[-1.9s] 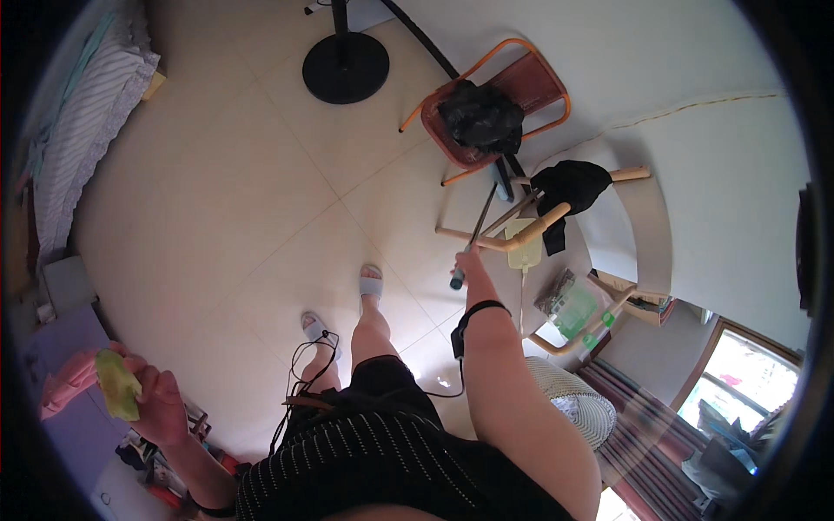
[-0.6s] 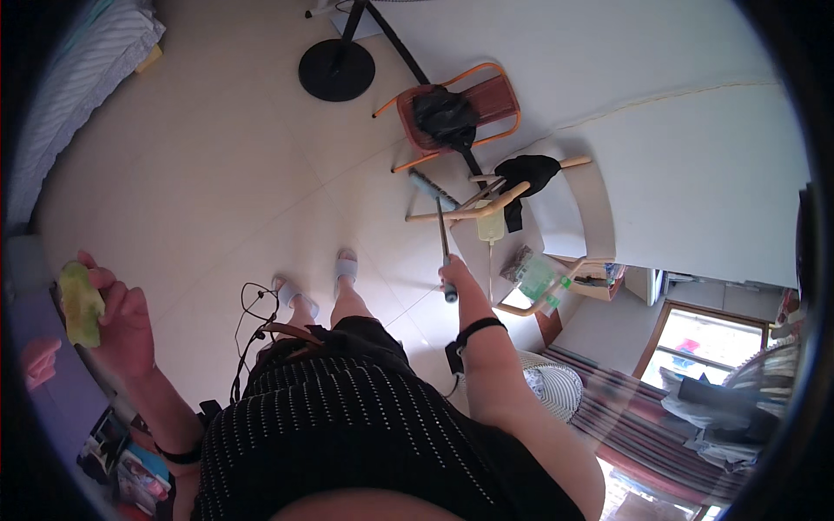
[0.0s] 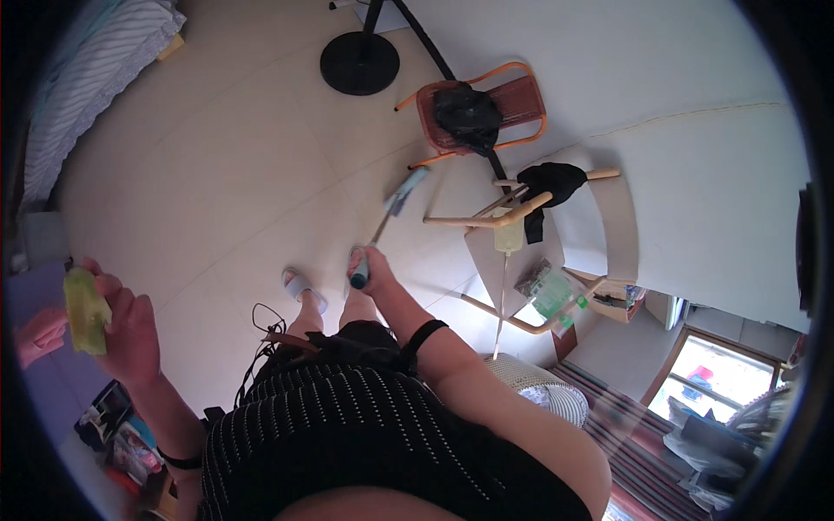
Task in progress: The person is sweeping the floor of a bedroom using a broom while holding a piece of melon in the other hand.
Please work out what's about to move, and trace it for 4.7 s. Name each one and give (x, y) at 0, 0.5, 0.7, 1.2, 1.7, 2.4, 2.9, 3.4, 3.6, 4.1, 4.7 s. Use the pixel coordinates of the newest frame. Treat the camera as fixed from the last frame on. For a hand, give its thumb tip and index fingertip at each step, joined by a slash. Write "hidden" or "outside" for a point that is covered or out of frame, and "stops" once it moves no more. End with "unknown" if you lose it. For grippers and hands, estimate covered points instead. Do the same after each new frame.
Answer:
light blue broom with metal handle: (380, 229) (406, 269) (435, 303) (462, 297) (358, 291) (303, 203) (261, 160) (314, 92) (361, 93) (425, 56) (438, 57)
piece of green melon: (86, 310) (93, 263) (99, 258) (84, 290) (67, 323) (55, 357) (50, 337) (48, 166) (52, 160) (54, 178) outside
left hand: (83, 311)/(93, 256) (86, 259)/(113, 202) (91, 253)/(121, 196) (76, 287)/(97, 233) (60, 323)/(68, 278) (51, 360)/(47, 321) (48, 341)/(44, 300) (44, 169)/(61, 130) (48, 162)/(66, 121) (49, 182)/(65, 132) outside
right hand: (363, 247)/(359, 251) (432, 350)/(435, 327) (448, 379)/(455, 357) (445, 329)/(456, 317) (358, 322)/(362, 311) (339, 248)/(341, 246) (246, 194)/(248, 194) (366, 136)/(358, 129) (401, 137)/(396, 132) (449, 98)/(450, 93) (455, 87)/(454, 85)

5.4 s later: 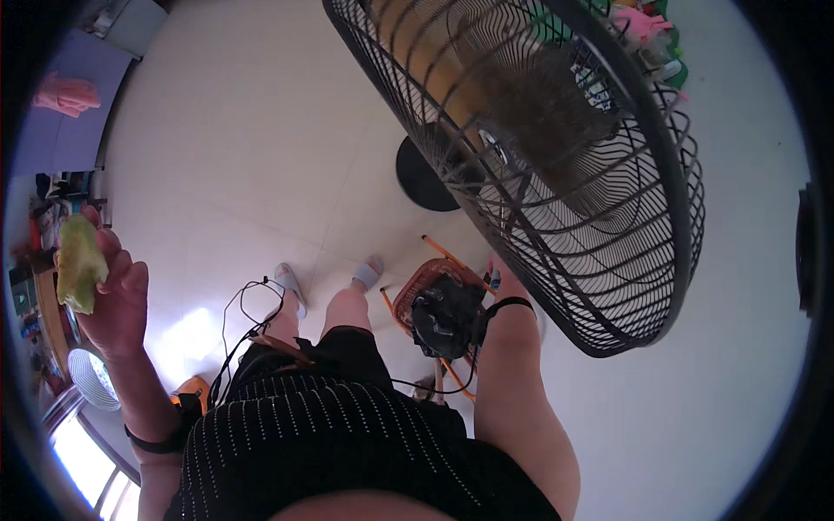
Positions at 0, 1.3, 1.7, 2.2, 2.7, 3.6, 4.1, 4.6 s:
light blue broom with metal handle: (495, 279) (469, 294) (449, 300) (462, 261) (473, 222) (321, 265) (266, 274) (309, 280)
piece of green melon: (79, 263) (49, 235) (58, 214) (65, 219) (81, 318) (54, 294) (45, 283) (53, 295)
left hand: (67, 262)/(97, 207) (41, 234)/(63, 189) (50, 206)/(69, 178) (58, 214)/(78, 184) (74, 321)/(87, 274) (48, 291)/(59, 260) (40, 287)/(50, 250) (49, 296)/(57, 266)
right hand: (490, 269)/(498, 257) (468, 360)/(474, 349) (432, 367)/(449, 351) (454, 311)/(478, 297) (458, 247)/(460, 245) (295, 284)/(304, 280) (281, 347)/(297, 326) (291, 281)/(293, 283)

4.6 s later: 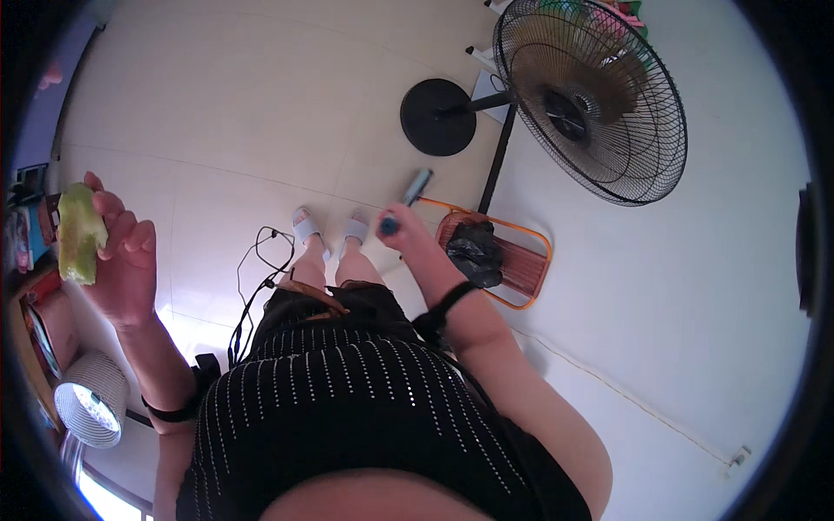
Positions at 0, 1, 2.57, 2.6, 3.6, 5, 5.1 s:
light blue broom with metal handle: (405, 203) (397, 207) (273, 171) (277, 159) (198, 151) (172, 124) (142, 164)
piece of green melon: (79, 234) (91, 198) (38, 290) (42, 284) hidden hidden hidden
left hand: (68, 238)/(98, 172) (76, 199)/(117, 138) (36, 302)/(36, 244) (37, 295)/(37, 238) unknown
right hand: (384, 207)/(384, 210) (379, 213)/(382, 218) (309, 163)/(310, 167) (318, 146)/(316, 153) (251, 158)/(253, 156) (208, 129)/(208, 133) (176, 153)/(176, 159)

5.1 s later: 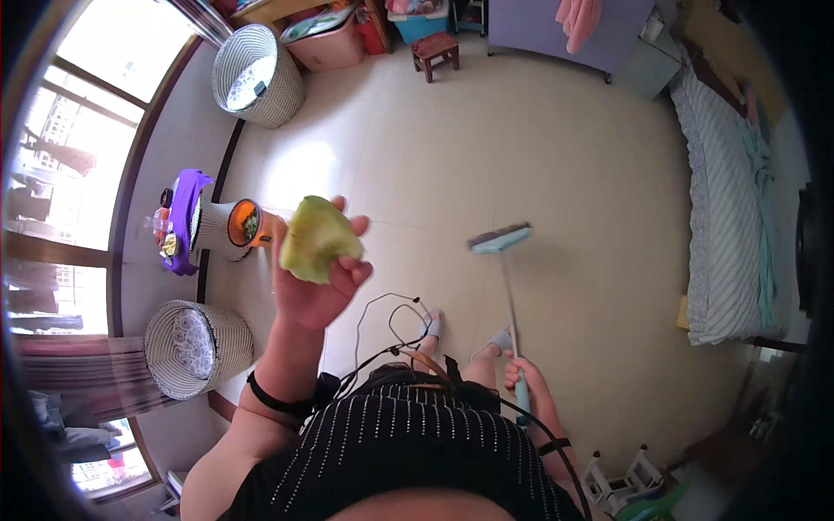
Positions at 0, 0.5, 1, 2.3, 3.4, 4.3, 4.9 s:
light blue broom with metal handle: (509, 306) (460, 291) (576, 349) (544, 323) (458, 241) (616, 374) (501, 243)
piece of green melon: (318, 240) (542, 462) (575, 502) (662, 469) (474, 44) (606, 130) (307, 29)
left hand: (279, 223)/(340, 201) (423, 510)/(606, 427) outside/(646, 498) (647, 515)/(672, 461) (454, 51)/(494, 39) (578, 136)/(627, 114) (275, 46)/(337, 19)
right hand: (516, 361)/(510, 355) (485, 332)/(483, 332) (576, 383)/(576, 387) (547, 364)/(546, 361) (447, 284)/(451, 287) (599, 395)/(600, 393) (508, 310)/(504, 306)

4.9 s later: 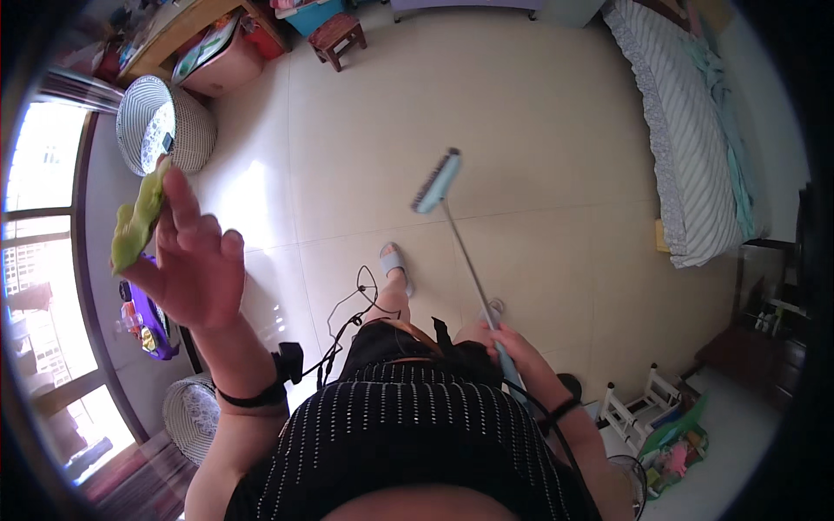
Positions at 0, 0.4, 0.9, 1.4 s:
light blue broom with metal handle: (468, 263) (302, 218) (445, 186) (591, 243)
piece of green melon: (139, 218) (123, 223) (174, 129) outside
left hand: (123, 277)/(167, 166) (112, 248)/(138, 183) (153, 148)/(198, 97) outside
right hand: (492, 333)/(487, 327) (309, 248)/(310, 257) (469, 219)/(465, 214) (587, 263)/(586, 268)

